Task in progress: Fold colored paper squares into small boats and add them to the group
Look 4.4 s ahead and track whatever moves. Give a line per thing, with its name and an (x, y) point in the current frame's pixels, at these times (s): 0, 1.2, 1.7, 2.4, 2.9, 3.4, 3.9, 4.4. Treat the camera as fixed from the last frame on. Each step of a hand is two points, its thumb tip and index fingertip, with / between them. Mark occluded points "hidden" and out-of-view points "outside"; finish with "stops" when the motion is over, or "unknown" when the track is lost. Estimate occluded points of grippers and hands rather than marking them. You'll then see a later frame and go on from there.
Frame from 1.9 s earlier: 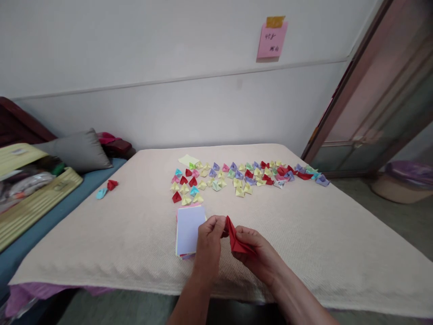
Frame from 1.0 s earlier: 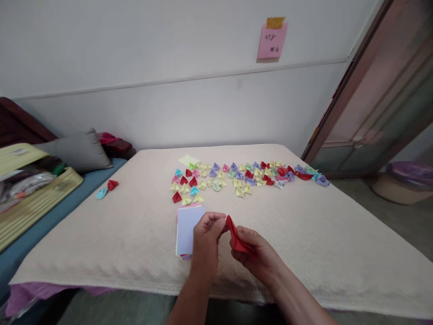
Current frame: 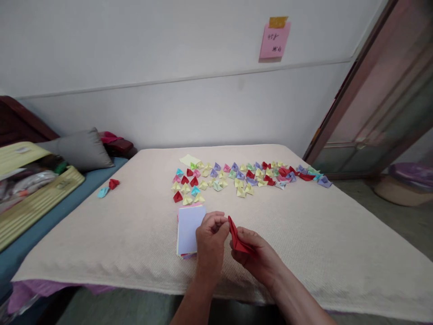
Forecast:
left hand: (227, 223)/(231, 224) (227, 227)/(227, 236) (228, 225)/(227, 234) (229, 225)/(227, 233) (226, 219)/(224, 220) (230, 224)/(230, 220) (231, 227)/(234, 224) (230, 226)/(236, 229)
right hand: (237, 232)/(240, 236) (235, 239)/(238, 242) (234, 236)/(236, 242) (237, 239)/(231, 236) (243, 229)/(240, 226) (240, 232)/(236, 229) stops

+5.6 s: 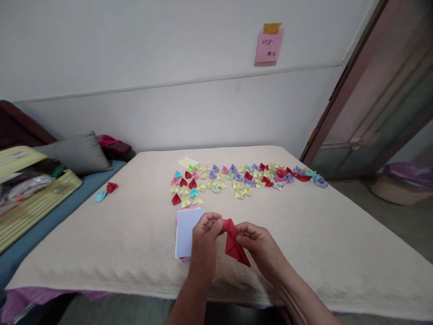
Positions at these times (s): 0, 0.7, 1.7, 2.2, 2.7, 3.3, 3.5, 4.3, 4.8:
red folded paper boat: (234, 244) (235, 245) (235, 252) (233, 249) (225, 227) (232, 225) (230, 223) (227, 231) (234, 243)
left hand: (222, 220)/(221, 218) (229, 226)/(233, 228) (226, 226)/(223, 240) (228, 229)/(227, 236) (217, 220)/(215, 224) (219, 223)/(221, 220) (223, 224)/(221, 217) (216, 224)/(219, 214) (226, 233)/(232, 221)
right hand: (235, 238)/(232, 232) (236, 237)/(234, 231) (235, 243)/(235, 234) (234, 238)/(235, 232) (239, 231)/(241, 228) (247, 229)/(247, 236) (247, 229)/(247, 237) (243, 236)/(240, 239) (246, 244)/(235, 245)

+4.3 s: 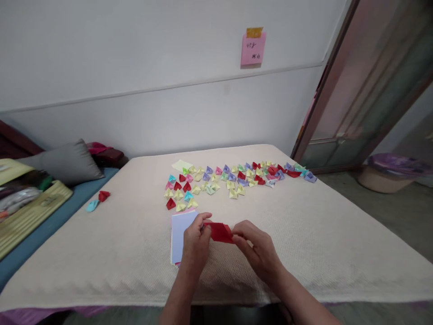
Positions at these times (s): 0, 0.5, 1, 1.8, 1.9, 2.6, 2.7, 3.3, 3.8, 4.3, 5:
red folded paper boat: (220, 232) (226, 244) (229, 235) (230, 232) (230, 232) (229, 227) stops
left hand: (209, 226)/(212, 216) (219, 235)/(225, 222) (220, 226)/(226, 229) (227, 233)/(225, 229) (227, 232)/(225, 228) (223, 231)/(225, 231) (223, 231)/(226, 230) (229, 234)/(229, 229) (225, 228)/(220, 218) (223, 228)/(226, 230) (223, 222)/(225, 220)
right hand: (235, 236)/(232, 239) (238, 244)/(227, 246) (240, 241)/(238, 243) (237, 228)/(239, 227) (237, 229)/(237, 225) (239, 233)/(236, 233) (239, 232)/(236, 232) (237, 229)/(241, 220) (241, 229)/(243, 221) (244, 220)/(243, 224) (236, 228)/(235, 226)

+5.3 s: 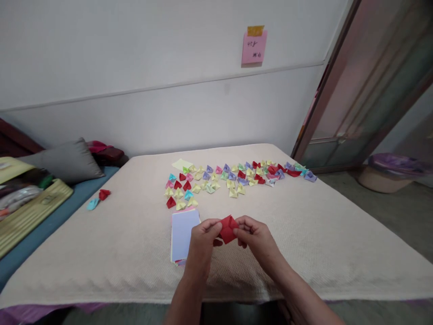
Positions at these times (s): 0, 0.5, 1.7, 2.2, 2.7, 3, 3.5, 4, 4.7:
left hand: (221, 222)/(226, 223) (224, 224)/(229, 224) (226, 228)/(224, 236) (233, 230)/(232, 225) (233, 230)/(235, 231) (231, 232)/(229, 220) (228, 238)/(233, 219) (229, 228)/(234, 229) (231, 235)/(227, 220)
right hand: (234, 230)/(233, 229) (236, 223)/(234, 224) (238, 229)/(240, 222) (238, 228)/(235, 231) (237, 231)/(233, 230) (238, 230)/(232, 227) (238, 231)/(234, 237) (237, 234)/(237, 238) (238, 227)/(239, 226)

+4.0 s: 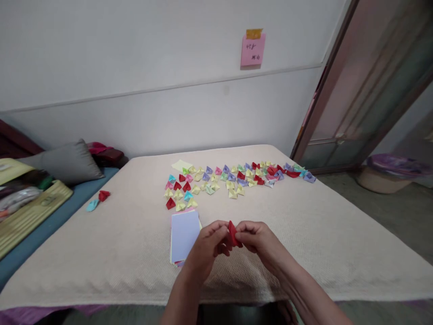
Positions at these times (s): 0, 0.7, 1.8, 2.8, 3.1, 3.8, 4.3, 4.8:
red folded paper boat: (233, 235) (232, 231) (227, 226) (228, 236) (229, 239) (228, 237) (227, 231) (244, 216)
left hand: (229, 229)/(234, 230) (231, 235)/(226, 221) (222, 226)/(226, 228) (225, 233)/(221, 223) (223, 237)/(222, 223) (222, 231)/(225, 226) (222, 227)/(222, 219) (216, 223)/(215, 216)
right hand: (236, 235)/(237, 239) (237, 228)/(238, 227) (229, 231)/(228, 234) (233, 235)/(233, 241) (234, 236)/(236, 243) (232, 232)/(236, 246) (233, 231)/(233, 235) (252, 214)/(251, 221)

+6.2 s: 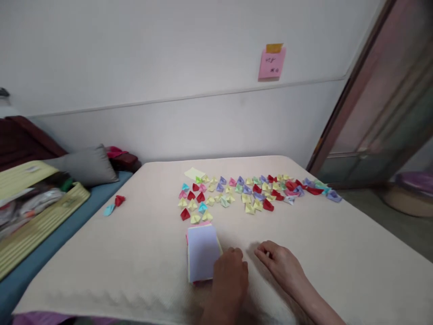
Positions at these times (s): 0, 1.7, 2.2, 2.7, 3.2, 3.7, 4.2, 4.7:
lavender paper sheet: (203, 253) (246, 253) (259, 258) (259, 264) (266, 246) (264, 260) (269, 257) (254, 248)
left hand: (239, 259)/(243, 260) (236, 257)/(231, 264) (240, 251)/(239, 249) (240, 258)/(237, 251) (245, 252)/(246, 251) (254, 262)/(247, 243) (257, 264)/(246, 247) (249, 260)/(247, 245)
right hand: (258, 247)/(258, 256) (262, 250)/(251, 254) (277, 258)/(268, 246) (285, 266)/(272, 251) (281, 250)/(287, 259) (282, 260)/(279, 231) (282, 259)/(276, 237) (283, 267)/(271, 251)

